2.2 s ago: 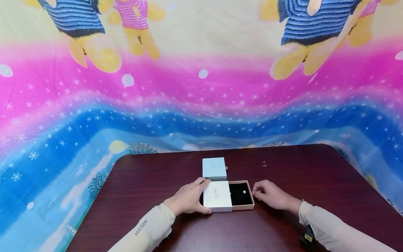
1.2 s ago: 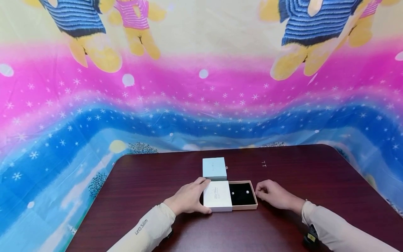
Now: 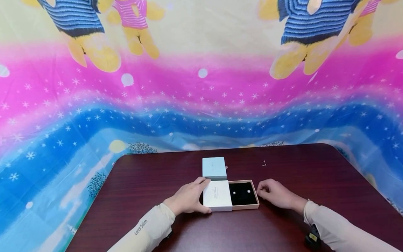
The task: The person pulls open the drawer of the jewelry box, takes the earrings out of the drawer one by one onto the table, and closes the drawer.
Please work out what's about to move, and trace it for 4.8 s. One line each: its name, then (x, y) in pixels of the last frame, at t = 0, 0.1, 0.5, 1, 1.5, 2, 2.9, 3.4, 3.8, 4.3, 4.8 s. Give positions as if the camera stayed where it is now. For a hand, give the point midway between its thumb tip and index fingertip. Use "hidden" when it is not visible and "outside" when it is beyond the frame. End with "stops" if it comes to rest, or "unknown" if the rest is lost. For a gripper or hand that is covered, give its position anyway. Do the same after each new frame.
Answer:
right hand: (260, 194) (260, 194) (259, 192) (260, 190) (261, 187) (259, 185) (253, 186) (249, 187) (246, 189) (242, 192) (239, 194)

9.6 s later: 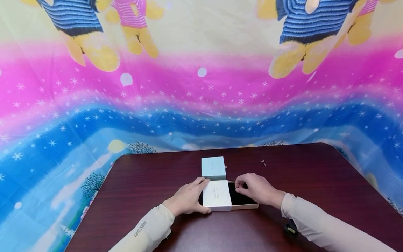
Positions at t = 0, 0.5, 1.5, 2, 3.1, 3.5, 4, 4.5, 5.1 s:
pearl stud earring: (236, 188) (238, 187) (246, 181) (252, 180) (263, 177) (266, 177) (268, 179) (269, 182) (269, 183)
right hand: (239, 191) (241, 190) (249, 183) (255, 182) (266, 179) (270, 179) (271, 181) (272, 184) (273, 184)

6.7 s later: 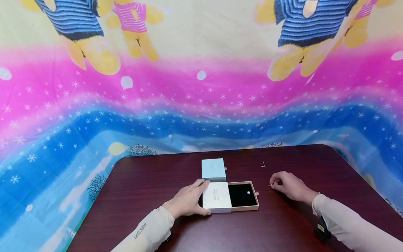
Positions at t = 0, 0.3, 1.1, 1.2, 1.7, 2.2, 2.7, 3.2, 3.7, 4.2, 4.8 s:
right hand: (274, 186) (274, 187) (274, 187) (274, 188) (274, 186) (273, 184) (266, 185) (260, 188) (257, 191) (254, 192) (253, 194)

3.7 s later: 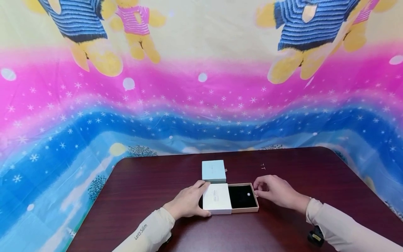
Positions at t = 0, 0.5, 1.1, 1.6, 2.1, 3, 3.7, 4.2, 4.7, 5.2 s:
pearl stud earring: (249, 195) (249, 195) (249, 195) (249, 195) (248, 194) (248, 194) (249, 193) (249, 192) (250, 189) (252, 187)

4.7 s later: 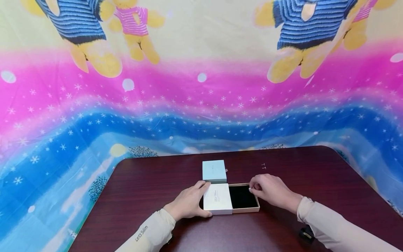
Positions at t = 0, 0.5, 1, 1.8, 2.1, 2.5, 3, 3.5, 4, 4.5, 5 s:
pearl stud earring: (251, 189) (253, 187) (255, 186) (259, 184) (261, 184) (266, 182) (269, 183) (270, 188) (269, 189) stops
right hand: (253, 191) (255, 190) (257, 189) (262, 188) (264, 187) (268, 185) (272, 186) (272, 190) (271, 190) (272, 191) (275, 192)

